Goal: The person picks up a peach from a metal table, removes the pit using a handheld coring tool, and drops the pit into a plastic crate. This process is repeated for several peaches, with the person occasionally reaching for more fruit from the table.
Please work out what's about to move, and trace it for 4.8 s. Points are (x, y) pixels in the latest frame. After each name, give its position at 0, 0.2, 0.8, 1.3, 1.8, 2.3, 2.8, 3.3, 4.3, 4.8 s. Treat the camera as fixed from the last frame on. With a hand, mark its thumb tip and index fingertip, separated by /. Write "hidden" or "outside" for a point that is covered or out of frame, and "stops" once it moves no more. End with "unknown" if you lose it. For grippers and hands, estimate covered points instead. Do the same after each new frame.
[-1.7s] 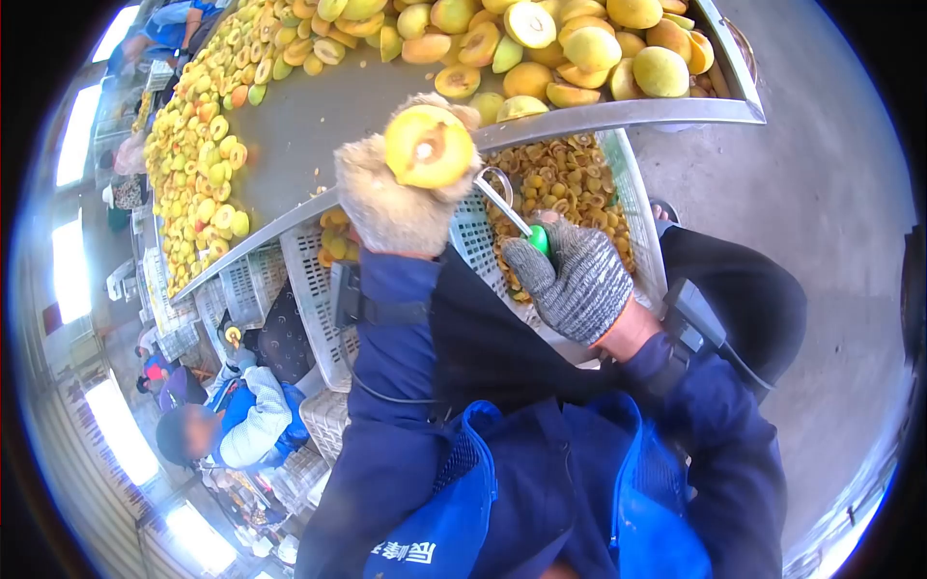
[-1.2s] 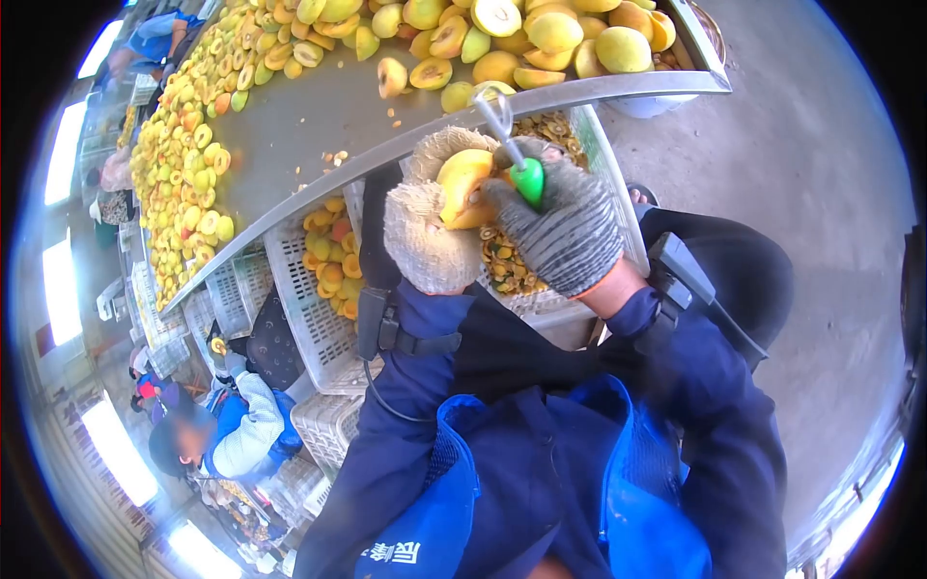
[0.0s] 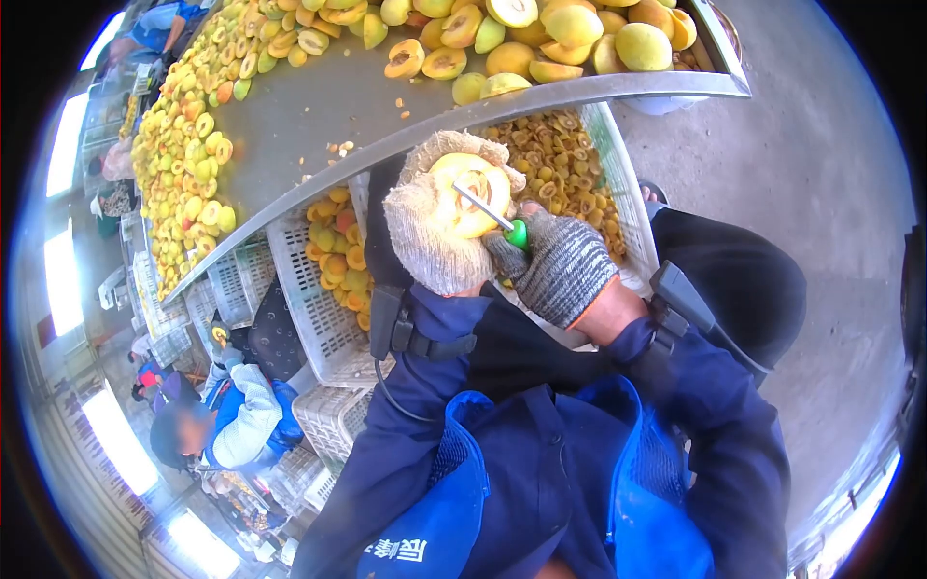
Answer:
green-handled coring tool: (505, 224) (507, 234) (500, 240) (561, 207) (526, 221) (540, 182) (559, 195) (514, 232) (505, 263) (506, 260)
large yellow peach half: (469, 194) (469, 198) (479, 187) (454, 178) hidden hidden hidden hidden hidden hidden
orange-yellow peach half: (404, 59) (404, 59) (404, 59) (404, 59) (407, 59) (466, 152) (492, 191) (471, 198) (474, 228) (473, 198)
left hand: (486, 252)/(470, 220) (420, 181)/(476, 159) (422, 144)/(497, 142) (402, 157)/(451, 135) (398, 69)/(371, 57) (451, 142)/(458, 103) (440, 163)/(493, 137) (414, 178)/(473, 149) (421, 175)/(494, 195) (417, 155)/(480, 160)
right hand: (489, 245)/(523, 235) (489, 252)/(508, 247) (490, 262)/(507, 309) (560, 219)/(555, 269) (512, 223)/(516, 263) (510, 205)/(519, 211) (528, 228)/(546, 216) (500, 254)/(532, 246) (509, 300)/(532, 328) (494, 293)/(511, 294)

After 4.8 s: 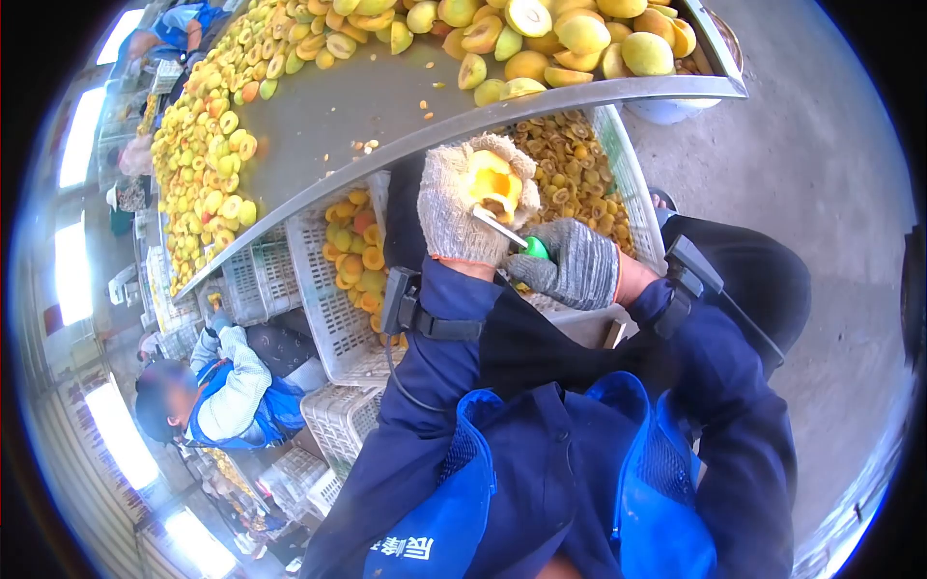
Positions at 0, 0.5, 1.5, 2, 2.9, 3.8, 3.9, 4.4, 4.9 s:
green-handled coring tool: (523, 243) (535, 205) (530, 200) (557, 137) (545, 212) (518, 230) (518, 229) (516, 254) (513, 255)
orange-yellow peach half: (492, 187) (454, 177) hidden hidden hidden hidden hidden hidden hidden
red-blushed peach half: hidden hidden hidden (490, 122) (474, 200) (476, 202) (477, 203) (482, 226) (485, 224)
left hand: (444, 143)/(501, 149) (415, 166)/(456, 139) (381, 60)/(367, 59) (462, 125)/(466, 106) (416, 194)/(469, 164) (505, 235)/(485, 202) (504, 236)/(485, 202) (436, 198)/(479, 198) (464, 178)/(503, 193)
right hand: (512, 273)/(527, 277) (504, 235)/(515, 219) (517, 223)/(529, 218) (532, 141)/(518, 158) (536, 230)/(552, 222) (515, 248)/(541, 239) (514, 249)/(540, 237) (499, 265)/(521, 268) (504, 275)/(529, 314)

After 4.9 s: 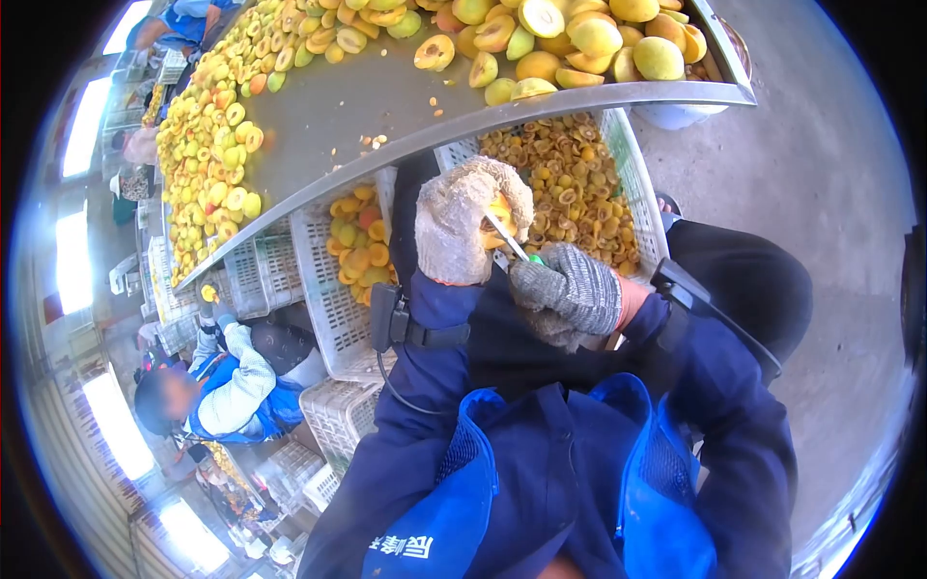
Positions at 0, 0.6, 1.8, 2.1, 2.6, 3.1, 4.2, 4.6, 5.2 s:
green-handled coring tool: (521, 253) (579, 221) (567, 194) (530, 201) (522, 217) (518, 233) (562, 218) (568, 206) (510, 211)
red-blushed peach half: (495, 221) (409, 213) hidden hidden hidden hidden hidden hidden hidden
pale yellow peach half: (435, 54) (435, 54) (354, 99) (427, 156) (480, 179) (487, 197) (477, 182) (373, 234) hidden
small blushed peach half: hidden hidden hidden (358, 92) (358, 92) (358, 92) (358, 92) (358, 92) (406, 152)
left hand: (476, 175)/(513, 191) (406, 189)/(411, 188) (326, 87)/(354, 78) (375, 146)/(422, 105) (422, 151)/(479, 130) (462, 159)/(493, 158) (448, 141)/(492, 146) (333, 148)/(328, 138) (368, 131)/(422, 113)
right hand: (513, 273)/(535, 313) (566, 220)/(555, 257) (548, 197)/(545, 231) (520, 217)/(520, 226) (509, 235)/(540, 228) (503, 247)/(514, 269) (538, 245)/(535, 262) (543, 219)/(545, 245) (491, 226)/(511, 224)

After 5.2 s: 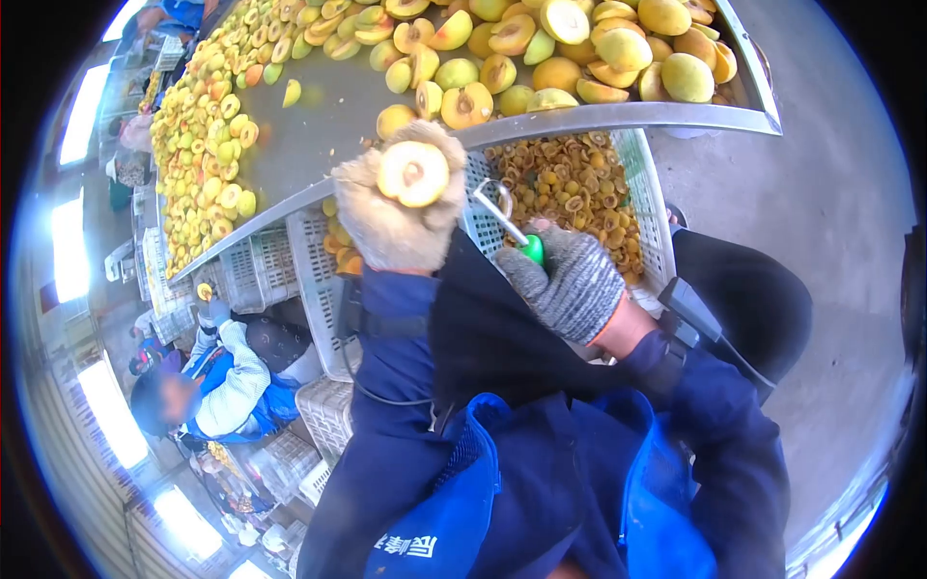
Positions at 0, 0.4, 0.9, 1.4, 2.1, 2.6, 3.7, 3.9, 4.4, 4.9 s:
green-handled coring tool: (523, 240) (522, 264) (525, 266) (524, 263) (530, 261) (534, 253) (544, 309) (574, 264) (554, 228) (560, 218)
small blushed peach half: (413, 174) (489, 220) (501, 222) (500, 218) (505, 212) (502, 205) (492, 203) (376, 238) hidden hidden
yellow-green peach half: (291, 93) (291, 93) (291, 93) (291, 93) (291, 93) (291, 93) (291, 93) (291, 93) (304, 82) (463, 221)
left hand: (370, 150)/(432, 131) (468, 234)/(482, 201) (497, 250)/(479, 203) (504, 246)/(488, 207) (501, 271)/(494, 236) (507, 243)/(497, 216) (478, 233)/(493, 209) (363, 223)/(370, 211) (313, 73)/(310, 81) (431, 203)/(451, 162)
right hand: (503, 258)/(523, 251) (503, 283)/(528, 271) (506, 283)/(523, 271) (504, 285)/(516, 277) (509, 285)/(507, 283) (520, 272)/(516, 267) (524, 317)/(515, 339) (570, 258)/(555, 299) (546, 229)/(539, 263) (514, 246)/(529, 229)

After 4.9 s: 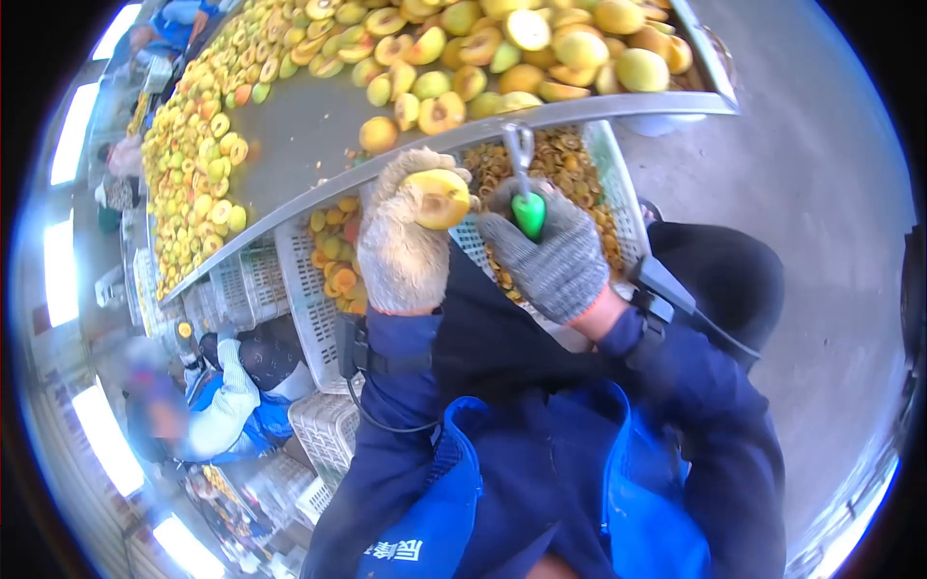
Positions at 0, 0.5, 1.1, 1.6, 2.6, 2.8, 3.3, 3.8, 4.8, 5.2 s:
green-handled coring tool: (526, 197) (552, 273) (497, 264) (511, 279) (508, 284) (539, 249) (531, 218) (541, 230) (510, 263) (510, 279)
yellow-green peach half: (436, 198) (534, 239) (458, 238) (480, 242) (429, 214) (337, 232) hidden hidden hidden hidden
golden peach half: (378, 135) (378, 135) (378, 135) (378, 135) (378, 135) (378, 135) (348, 132) (397, 188) (471, 224) (485, 242)
peach pit: hidden hidden hidden hidden (492, 250) (535, 229) (514, 189) hidden hidden hidden
left hand: (408, 189)/(425, 154) (517, 241)/(527, 186) (401, 221)/(445, 192) (425, 176)/(487, 202) (372, 184)/(424, 183) (339, 220)/(333, 206) (342, 116)/(356, 109) (393, 181)/(409, 161) (475, 261)/(466, 231) (460, 235)/(492, 215)
right hand: (485, 223)/(499, 210) (538, 297)/(536, 273) (480, 287)/(503, 269) (495, 298)/(510, 333) (494, 293)/(501, 321) (534, 251)/(532, 283) (525, 235)/(541, 238) (532, 243)/(548, 242) (497, 283)/(522, 272) (498, 302)/(508, 319)

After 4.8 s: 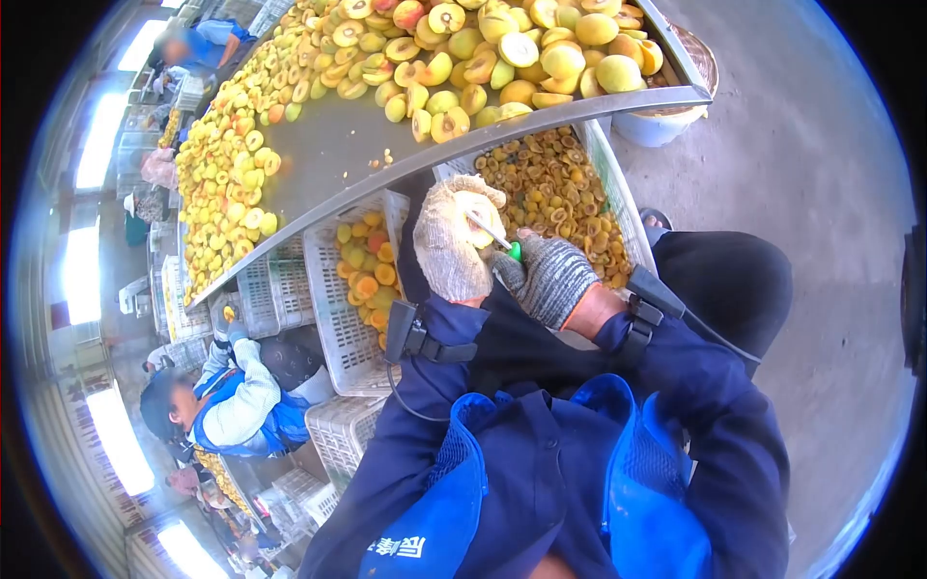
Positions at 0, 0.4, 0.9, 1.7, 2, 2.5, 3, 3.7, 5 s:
green-handled coring tool: (507, 245) (503, 251) (517, 254) (529, 225) (520, 236) (508, 232) (510, 194) (543, 181) (501, 245)
golden peach half: (477, 219) (480, 220) (487, 204) (424, 202) (364, 243) hidden hidden hidden hidden
yellow peach half: (422, 124) (422, 124) (422, 124) (422, 124) (422, 124) (417, 120) (417, 160) (505, 198) (477, 225)
left hand: (479, 247)/(471, 223) (456, 206)/(486, 196) (449, 172)/(498, 178) (394, 195)/(429, 175) (356, 235)/(365, 224) (425, 120)/(402, 114) (396, 142)/(414, 128) (493, 188)/(509, 173) (467, 265)/(452, 242)
right hand: (495, 260)/(519, 255) (492, 268)/(504, 290) (499, 273)/(510, 278) (536, 212)/(530, 258) (511, 247)/(524, 245) (502, 251)/(509, 237) (502, 216)/(500, 205) (519, 209)/(526, 214) (495, 260)/(519, 252)

